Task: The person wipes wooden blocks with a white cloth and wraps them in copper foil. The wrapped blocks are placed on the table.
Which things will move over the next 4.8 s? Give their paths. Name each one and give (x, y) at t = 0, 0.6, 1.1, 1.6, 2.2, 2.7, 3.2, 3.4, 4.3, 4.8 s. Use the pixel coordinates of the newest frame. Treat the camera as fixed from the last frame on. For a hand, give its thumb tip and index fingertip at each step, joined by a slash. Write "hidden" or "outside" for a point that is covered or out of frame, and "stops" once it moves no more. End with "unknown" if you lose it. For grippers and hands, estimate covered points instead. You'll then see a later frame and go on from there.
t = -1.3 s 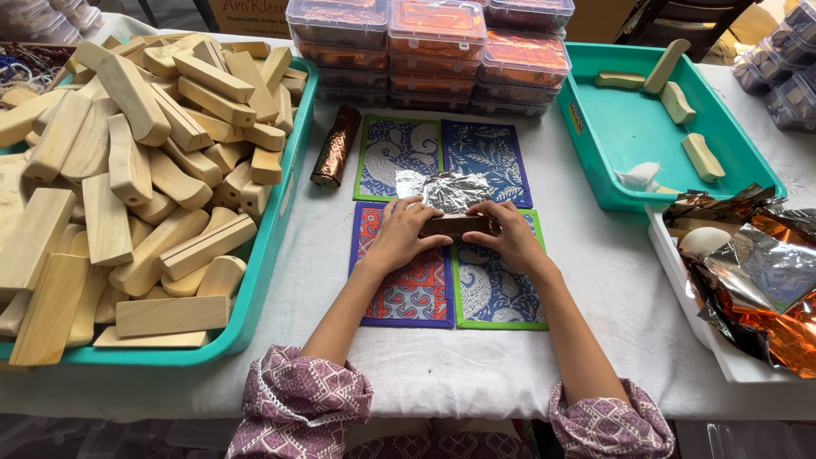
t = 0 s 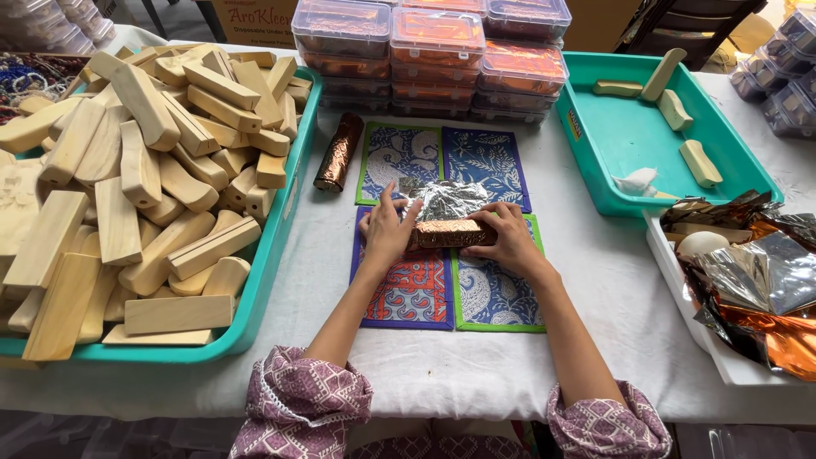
left hand: (421, 206)/(391, 180) (439, 223)/(427, 204) (437, 220)/(430, 200) (412, 203)/(396, 169) (441, 240)/(445, 224) (434, 231)/(439, 220) (403, 200)/(392, 184) (432, 217)/(406, 171) (432, 226)/(423, 220) (449, 241)/(441, 194)
right hand: (464, 257)/(468, 219) (464, 256)/(473, 218) (473, 234)/(512, 169) (479, 231)/(476, 221) (477, 231)/(480, 224) (477, 238)/(474, 219) (479, 227)/(477, 223) stops

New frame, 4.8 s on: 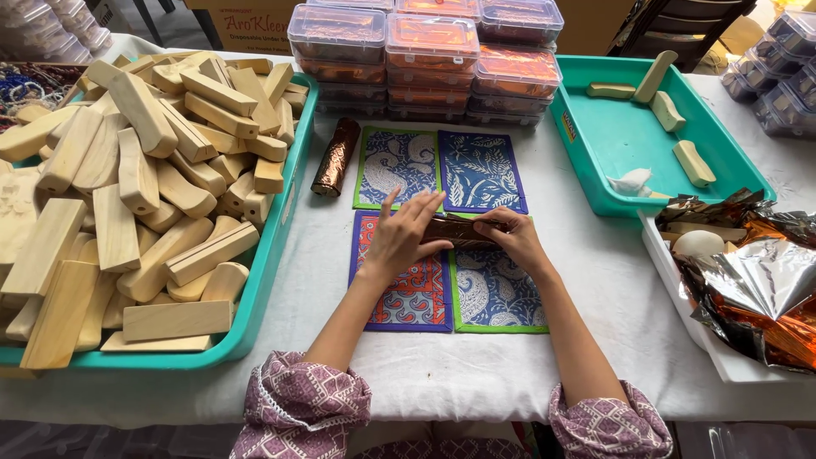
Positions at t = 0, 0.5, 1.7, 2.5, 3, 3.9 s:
left hand: (448, 242)/(440, 196) (436, 249)/(441, 219) (448, 250)/(444, 208) (451, 256)/(449, 206) (451, 250)/(447, 226) (455, 224)/(458, 236)
right hand: (478, 228)/(474, 222) (478, 225)/(475, 219) (474, 239)/(473, 224) (467, 248)/(465, 227) (469, 243)/(467, 226) (474, 212)/(468, 205)

